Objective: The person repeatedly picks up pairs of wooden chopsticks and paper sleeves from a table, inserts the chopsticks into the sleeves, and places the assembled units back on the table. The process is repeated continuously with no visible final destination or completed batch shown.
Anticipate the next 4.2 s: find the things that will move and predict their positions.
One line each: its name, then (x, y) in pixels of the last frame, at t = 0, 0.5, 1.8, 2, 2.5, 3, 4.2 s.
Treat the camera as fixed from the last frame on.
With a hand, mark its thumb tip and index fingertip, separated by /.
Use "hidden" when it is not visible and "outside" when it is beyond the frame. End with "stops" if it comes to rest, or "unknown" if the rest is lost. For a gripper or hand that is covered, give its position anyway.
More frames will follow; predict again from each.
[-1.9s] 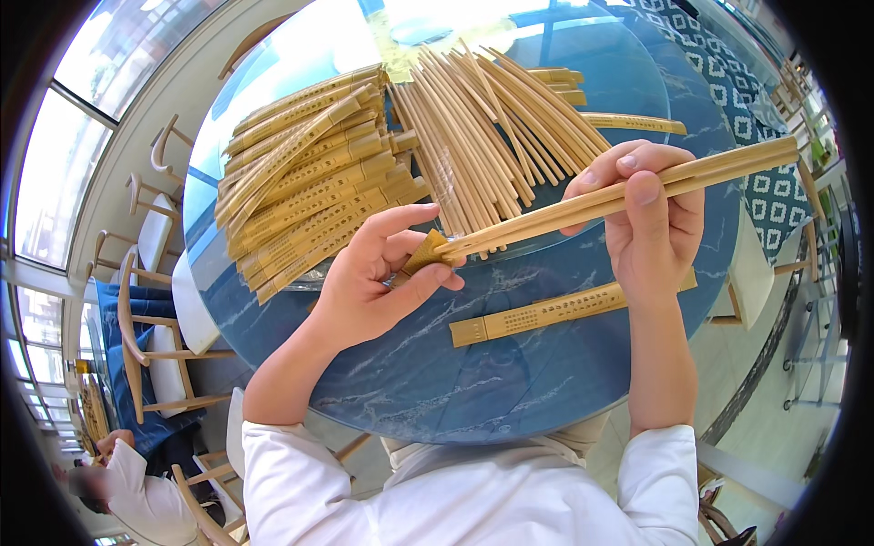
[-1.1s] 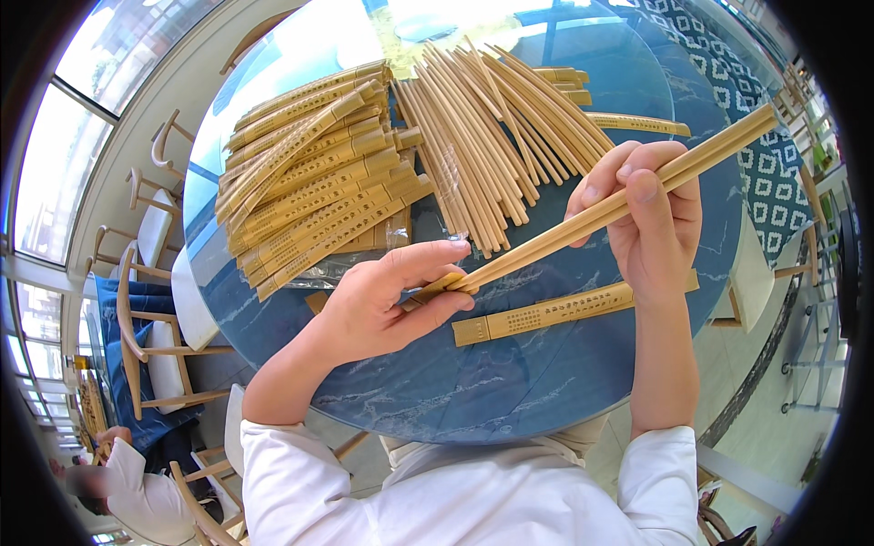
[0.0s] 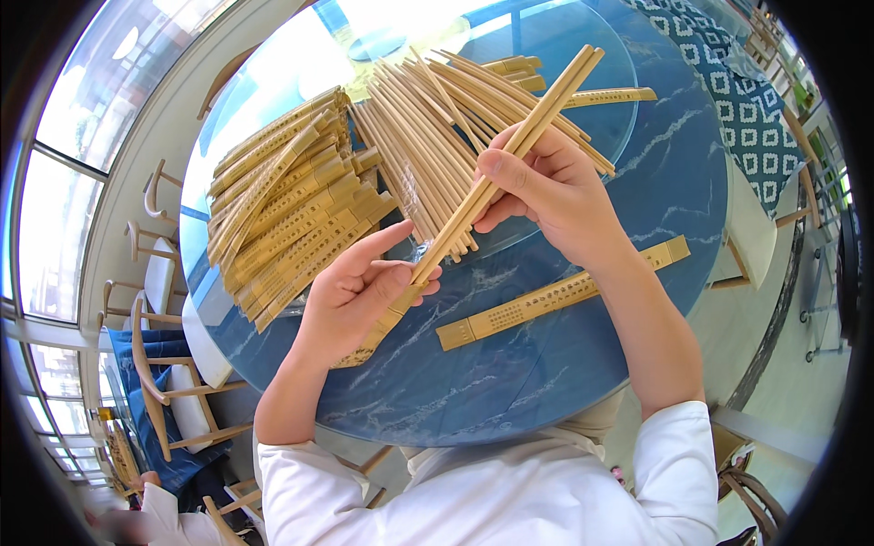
pair of wooden chopsticks: (508, 161) (491, 171) (450, 160) (448, 159) (494, 173) (462, 209) (453, 219)
tan printed paper sleeve: (380, 325) (381, 322) (319, 232) (318, 227) (339, 246) (320, 272) (329, 281)
left hand: (401, 277)/(410, 221) (397, 276)/(403, 237) (342, 229)/(329, 227) (348, 220)/(343, 221) (385, 231)/(382, 230) (387, 250)/(380, 248) (405, 260)/(399, 249)
right hand: (488, 156)/(482, 157) (469, 171)/(460, 177) (545, 104)/(527, 105) (540, 109)/(522, 108) (535, 135)/(546, 145) (481, 218)/(498, 179) (421, 281)/(428, 209)

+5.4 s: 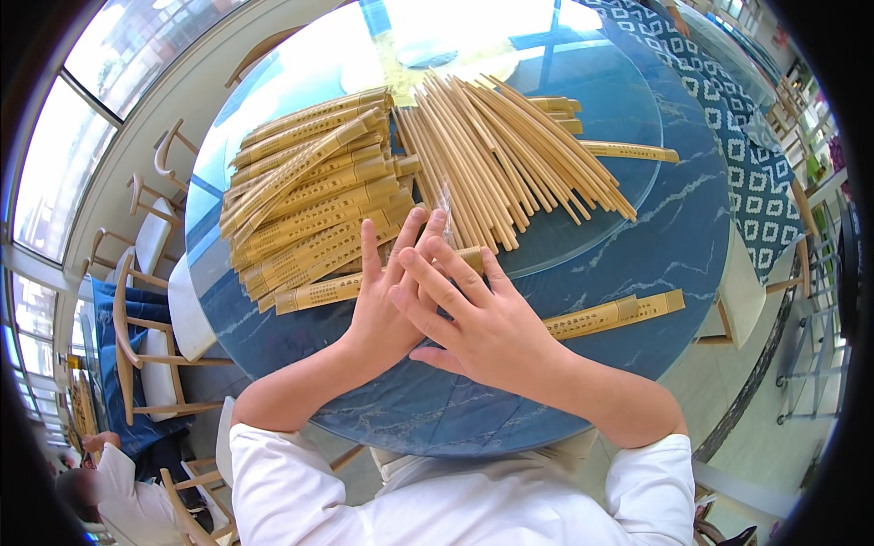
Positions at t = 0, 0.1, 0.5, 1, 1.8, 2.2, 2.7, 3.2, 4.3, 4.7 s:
tan printed paper sleeve: (371, 283) (372, 282) (371, 277) (367, 275) (371, 234) (289, 129) (312, 110) stops
left hand: (451, 286)/(459, 236) (450, 286)/(458, 236) (431, 274)/(424, 272) (424, 264)/(423, 263) (394, 239)/(403, 215) (285, 166)/(283, 132) (456, 294)/(430, 211) (442, 293)/(423, 235) (401, 265)/(388, 252) (393, 268)/(383, 256)
right hand: (418, 356)/(397, 292) (419, 350)/(402, 282) (454, 281)/(480, 194) (487, 266)/(479, 219) (494, 226)/(485, 193) (482, 229)/(478, 181) (475, 247)/(474, 202) (465, 271)/(451, 245) (425, 261)/(423, 246) (416, 262)/(421, 252)

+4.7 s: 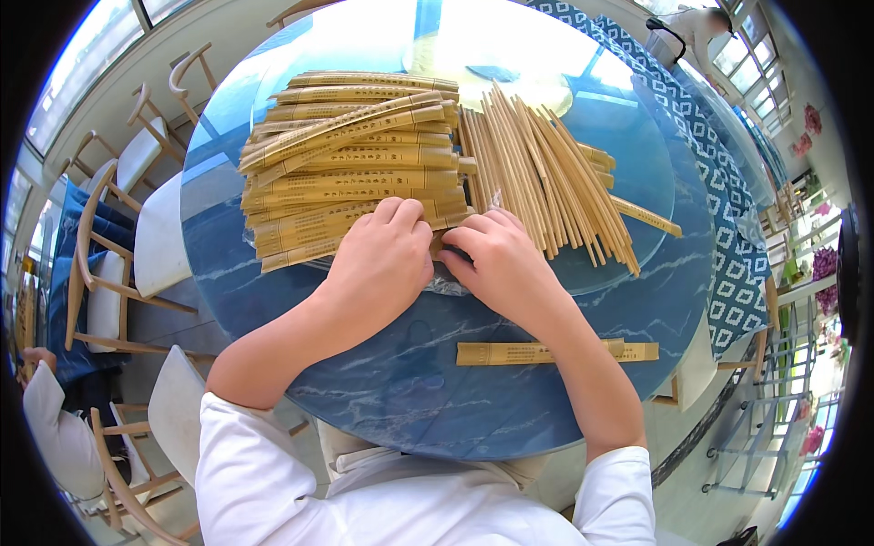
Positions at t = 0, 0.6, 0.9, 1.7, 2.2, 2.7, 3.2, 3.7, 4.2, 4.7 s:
tan printed paper sleeve: hidden hidden hidden (435, 239) (530, 181) (423, 254) (391, 248) (391, 247) (386, 248) (401, 243)
pair of wooden chopsticks: hidden hidden hidden hidden hidden hidden hidden hidden (573, 181) (530, 175)
left hand: (421, 258)/(414, 243) (418, 254)/(410, 243) (417, 256)/(411, 243) (429, 251)/(419, 231) (446, 218)/(453, 203) (470, 255)/(489, 211) (461, 264)/(487, 242) (461, 265)/(488, 242) (461, 265)/(486, 244) (458, 223)/(448, 171)
right hand: (447, 258)/(454, 250) (443, 256)/(450, 256) (440, 257)/(448, 257) (453, 248)/(460, 241) (609, 175)/(627, 168) (525, 263)/(540, 257) (574, 239)/(581, 243) (562, 230)/(575, 231) (593, 228)/(597, 238) (612, 238)/(607, 248)

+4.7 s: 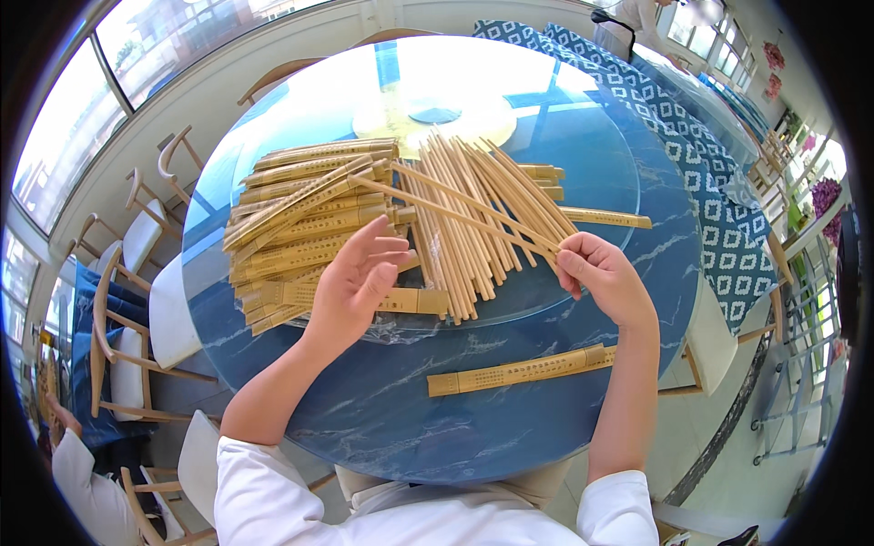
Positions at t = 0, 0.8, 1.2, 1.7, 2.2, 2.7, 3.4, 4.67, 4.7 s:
pair of wooden chopsticks: (467, 210) (481, 239) (523, 252) (564, 242) (558, 240) (539, 257) (546, 260) (535, 265) (533, 265)
left hand: (397, 271)/(389, 225) (425, 311)/(443, 280) (428, 319)/(451, 283) (411, 295)/(421, 266) (406, 282)/(413, 269) (412, 300)/(427, 298) (413, 302)/(430, 297) (416, 313)/(430, 298) (415, 315)/(431, 299)
right hand: (560, 250)/(559, 261) (451, 299)/(445, 303) (448, 304)/(436, 302) (551, 228)/(527, 238) (543, 228)/(531, 230) (529, 251)/(519, 243) (530, 258)/(521, 249) stops

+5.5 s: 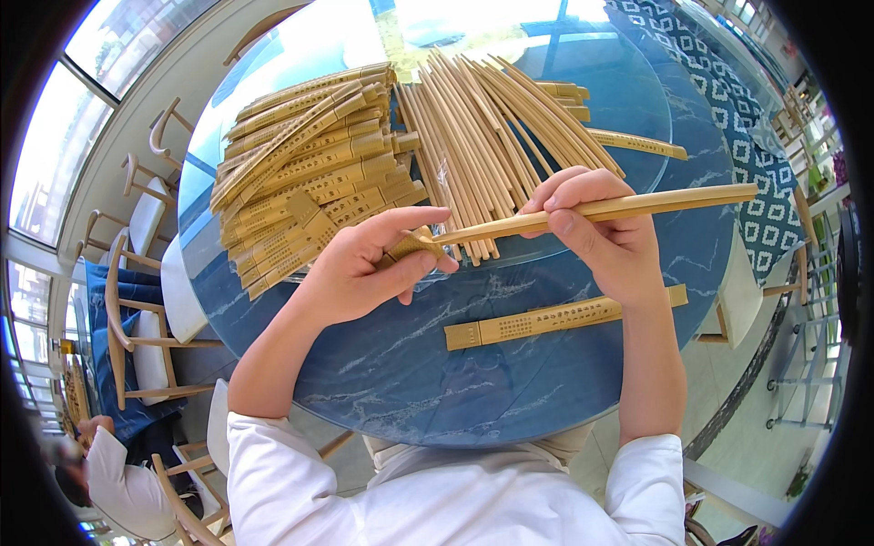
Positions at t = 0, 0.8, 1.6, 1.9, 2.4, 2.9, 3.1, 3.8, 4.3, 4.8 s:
tan printed paper sleeve: (361, 243) (363, 246) (360, 251) (367, 257) (366, 257) (370, 263) stops
pair of wooden chopsticks: (595, 213) (585, 204) (579, 203) (580, 203) (592, 203) (579, 202) (571, 201) (569, 201) (569, 204) (597, 213)
left hand: (422, 259)/(447, 208) (430, 265)/(451, 206) (425, 271)/(455, 219) (416, 265)/(449, 218) (423, 283)/(448, 222) (426, 283)/(455, 229) (420, 288)/(456, 233) (421, 272)/(446, 222) (405, 280)/(425, 222) (412, 296)/(429, 220)
right hand: (557, 217)/(552, 202) (558, 205)/(549, 197) (540, 206)/(535, 205) (534, 209)/(528, 208) (534, 217)/(529, 217) (531, 214)/(521, 217) (534, 208)/(521, 215) (536, 210)/(522, 210) (548, 203)/(532, 203) (556, 223)/(548, 217)

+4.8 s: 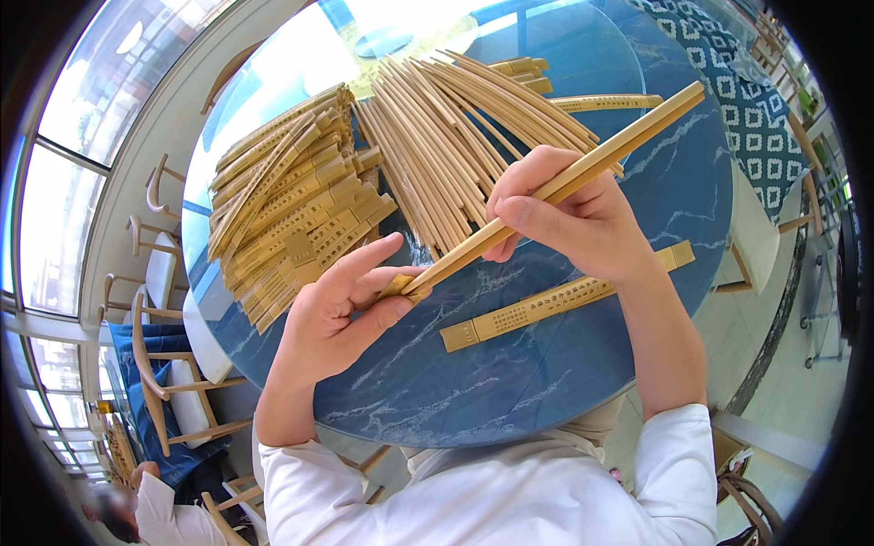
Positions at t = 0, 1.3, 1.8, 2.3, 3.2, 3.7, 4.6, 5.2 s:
pair of wooden chopsticks: (553, 190) (527, 184) (543, 189) (542, 191) (554, 190) (529, 182) (518, 184) (530, 184)
left hand: (397, 307)/(395, 233) (395, 304)/(399, 236) (381, 284)/(394, 236) (388, 283)/(401, 239) (405, 303)/(417, 244) (414, 302)/(419, 252) (412, 304)/(413, 300) (413, 293)/(409, 289)
right hand: (511, 211)/(503, 206) (479, 208)/(477, 209) (479, 209)/(490, 217) (474, 206)/(489, 216) (488, 197)/(499, 215) (480, 187)/(484, 205) (471, 192)/(473, 205) (466, 205)/(472, 214)

